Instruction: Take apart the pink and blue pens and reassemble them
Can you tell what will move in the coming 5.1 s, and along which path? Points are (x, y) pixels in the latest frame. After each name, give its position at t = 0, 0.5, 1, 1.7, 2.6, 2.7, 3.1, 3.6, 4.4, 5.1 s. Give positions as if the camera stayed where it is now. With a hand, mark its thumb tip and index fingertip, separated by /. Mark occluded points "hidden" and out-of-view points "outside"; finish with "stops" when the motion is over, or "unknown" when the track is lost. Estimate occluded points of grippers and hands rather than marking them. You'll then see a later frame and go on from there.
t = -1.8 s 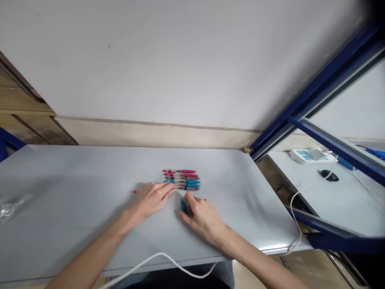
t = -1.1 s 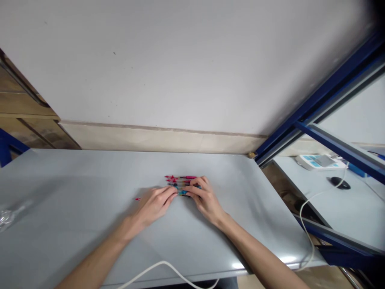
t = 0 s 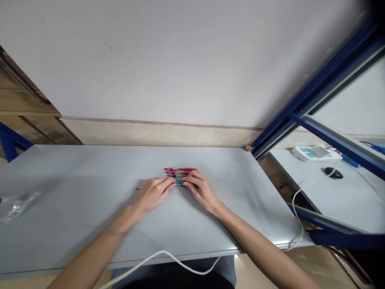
pink and clear pen barrel: (144, 189) hidden hidden hidden hidden hidden hidden hidden hidden (170, 191)
blue pen grip section: (182, 184) (184, 184) (182, 183) (183, 184) (184, 183) (184, 184) (187, 182) (184, 186) (187, 189) (187, 190)
left hand: (174, 183)/(176, 184) (175, 187)/(184, 178) (175, 185)/(177, 179) (175, 186)/(176, 184) (175, 185)/(173, 187) (176, 186)/(174, 188) (175, 183)/(172, 187) (175, 185)/(173, 187) (178, 193)/(183, 189) (177, 191)/(177, 168)
right hand: (184, 182)/(179, 181) (184, 185)/(180, 184) (185, 183)/(179, 182) (182, 186)/(179, 177) (183, 185)/(182, 184) (184, 183)/(185, 189) (187, 181)/(185, 182) (184, 183)/(186, 189) (184, 183)/(182, 166) (183, 185)/(185, 163)

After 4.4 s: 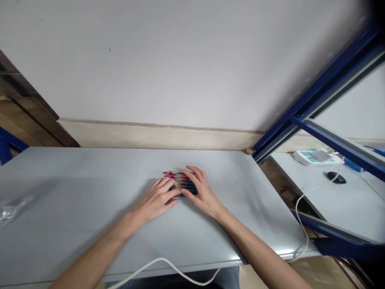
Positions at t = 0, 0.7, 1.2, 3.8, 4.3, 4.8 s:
pink and clear pen barrel: hidden (168, 197) (171, 195) (167, 199) (169, 199) (167, 174)
blue pen grip section: (186, 194) (186, 195) (187, 195) (188, 195) (188, 195) (187, 175)
left hand: (176, 199)/(182, 194) (176, 197)/(176, 172) (175, 195)/(178, 174) (165, 190)/(167, 183) (170, 200)/(168, 202) (164, 174)/(172, 176)
right hand: (183, 189)/(181, 171) (182, 190)/(184, 167) (184, 185)/(185, 167) (191, 185)/(184, 186) (191, 181)/(184, 182) (186, 172)/(181, 175)

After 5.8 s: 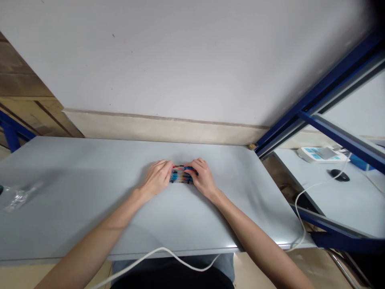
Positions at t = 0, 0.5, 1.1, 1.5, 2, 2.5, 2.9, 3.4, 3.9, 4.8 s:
pink and clear pen barrel: (170, 168) (172, 168) (173, 168) (173, 168) (169, 169) (172, 175) (172, 178) (170, 201) (172, 206) (171, 208)
blue pen grip section: (189, 169) hidden hidden hidden hidden hidden (208, 167) (191, 204) (197, 195) (192, 193)
red ink refill: hidden hidden hidden (183, 167) (181, 160) (182, 166) (197, 164) (183, 215) (190, 205) (189, 205)
left hand: (169, 168)/(172, 172) (177, 169)/(175, 171) (168, 173)/(183, 168) (176, 170)/(177, 172) (173, 166)/(173, 169) (179, 172)/(178, 175) (181, 173)/(178, 179) (175, 183)/(178, 181) (176, 187)/(177, 185) (176, 190)/(178, 189)
right hand: (186, 168)/(184, 169) (186, 169)/(184, 170) (188, 168)/(183, 172) (191, 167)/(186, 170) (191, 168)/(190, 174) (181, 180)/(180, 186) (200, 159)/(198, 166) (184, 220)/(186, 221) (189, 207)/(190, 209) (180, 203)/(181, 200)

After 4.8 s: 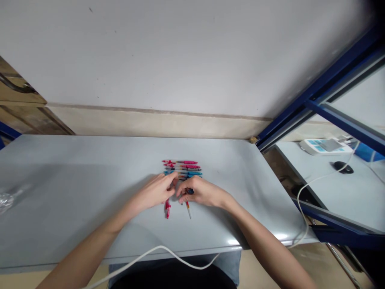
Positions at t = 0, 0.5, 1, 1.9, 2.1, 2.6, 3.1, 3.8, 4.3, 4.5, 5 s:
blue pen grip section: (190, 191) (201, 201) (190, 202) stops
black and clear pen barrel: hidden hidden (173, 183) (174, 176) (172, 173) (172, 173) (172, 176) (166, 169) stops
black pen grip section: (191, 183) (191, 183) (189, 179) (190, 176) (187, 173) (188, 174) (188, 174) (206, 165) (191, 181) (190, 184) (190, 185)
left hand: (174, 188)/(176, 188) (173, 190)/(177, 190) (174, 187)/(177, 188) (174, 175)/(177, 178) (168, 175)/(173, 180) (170, 173)/(173, 179) (177, 175)/(174, 177) (170, 168)/(170, 173) stops
right hand: (178, 202)/(178, 200) (190, 185)/(195, 193) (190, 180)/(192, 183) (187, 171)/(185, 179) (183, 174)/(181, 172) (182, 172)/(181, 175) (189, 171)/(184, 173) (198, 160)/(197, 166) (179, 183)/(178, 180) (176, 189)/(180, 192) (180, 186)/(175, 192)

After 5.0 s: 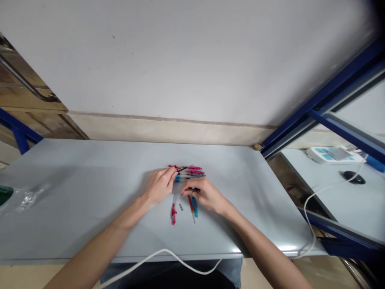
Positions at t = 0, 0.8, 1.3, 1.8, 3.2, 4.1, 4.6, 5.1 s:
red ink refill: (191, 206) (191, 206) (191, 206) (191, 206) (191, 206) (191, 206) (191, 206) (185, 214)
black and clear pen barrel: (173, 174) hidden hidden hidden hidden hidden hidden (165, 199)
black pen grip section: (196, 189) (201, 186) (203, 184) (213, 207) (205, 211) stops
black ink refill: (184, 169) (182, 168) (184, 171) (187, 174) (204, 183) (196, 206) (195, 215) (195, 215)
left hand: (175, 172)/(176, 178) (175, 172)/(176, 177) (177, 174)/(177, 180) (178, 177)/(178, 182) (183, 181)/(184, 179) (179, 177)/(179, 177) (178, 177)/(178, 177) (171, 180)/(172, 179)
right hand: (186, 191)/(181, 197) (187, 199)/(184, 208) (200, 183)/(201, 189) (200, 194)/(202, 198) (205, 159)/(204, 171) (186, 186)/(195, 193) (191, 184)/(194, 191) (185, 199)/(185, 207)

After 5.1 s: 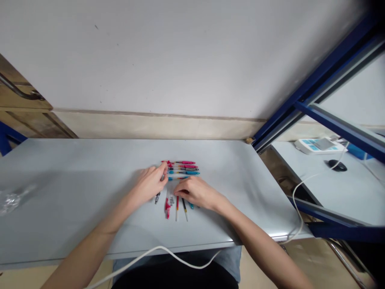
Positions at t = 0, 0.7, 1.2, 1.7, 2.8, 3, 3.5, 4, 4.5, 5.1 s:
black and clear pen barrel: (159, 194) (163, 203) (161, 204) stops
blue pen: (182, 178) (182, 178) (182, 178) (180, 178) (177, 172) (177, 170) (178, 170) (177, 170) stops
left hand: (164, 175)/(165, 174) (169, 185)/(168, 185) (173, 179)/(170, 183) (171, 169)/(172, 171) (169, 170)/(167, 178) (169, 170)/(169, 177) (170, 170)/(169, 177) (168, 170)/(168, 177) stops
right hand: (178, 193)/(179, 200) (184, 193)/(180, 201) (187, 193)/(181, 204) (185, 179)/(185, 178) (180, 172)/(179, 171) (183, 168)/(181, 174) (185, 169)/(181, 172) (182, 170)/(179, 171) (181, 170)/(180, 172) (180, 170)/(177, 176)

